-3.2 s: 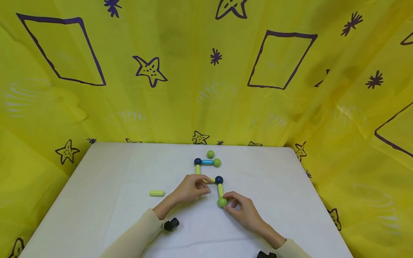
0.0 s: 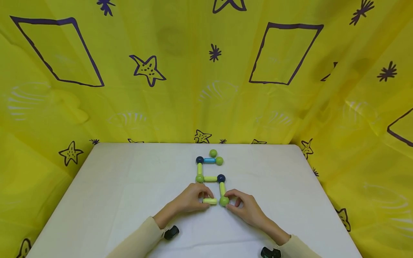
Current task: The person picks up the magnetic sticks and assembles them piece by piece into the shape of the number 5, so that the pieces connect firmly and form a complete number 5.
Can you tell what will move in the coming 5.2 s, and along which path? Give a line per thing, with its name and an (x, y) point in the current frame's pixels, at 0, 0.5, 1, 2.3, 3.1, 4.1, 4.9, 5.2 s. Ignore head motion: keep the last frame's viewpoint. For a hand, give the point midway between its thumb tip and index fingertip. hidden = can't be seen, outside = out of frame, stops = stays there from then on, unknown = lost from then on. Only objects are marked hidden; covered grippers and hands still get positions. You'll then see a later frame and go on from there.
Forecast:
light green magnetic stick: (210, 201) (213, 201) (213, 201) (213, 202) (213, 202) (213, 202) (212, 195) (211, 192)
green magnetic ball: (213, 153) (213, 153) (213, 153) (213, 153) (213, 152) (198, 162) (190, 188) (194, 191)
left hand: (214, 203) (216, 203) (216, 203) (217, 149) (217, 152) (201, 163) (193, 189) (197, 192)
right hand: (228, 202) (229, 202) (229, 202) (229, 202) (229, 202) (228, 202) (227, 196) (226, 193)

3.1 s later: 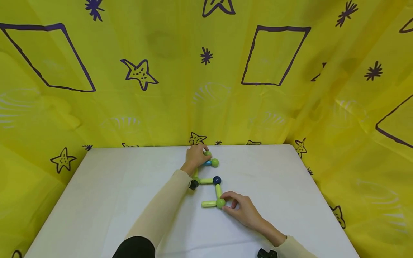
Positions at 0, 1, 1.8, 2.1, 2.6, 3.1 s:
light green magnetic stick: (209, 204) (209, 204) (208, 197) (207, 194) stops
green magnetic ball: (208, 154) (193, 165) (185, 191) (189, 194) (190, 194) (194, 193)
magnetic stick and ball assembly: (206, 181) (206, 181) (205, 176) (204, 174) stops
left hand: (212, 154) (196, 165) (189, 192) (193, 195) (194, 195) (197, 194)
right hand: (225, 204) (224, 203) (222, 197) (221, 194) stops

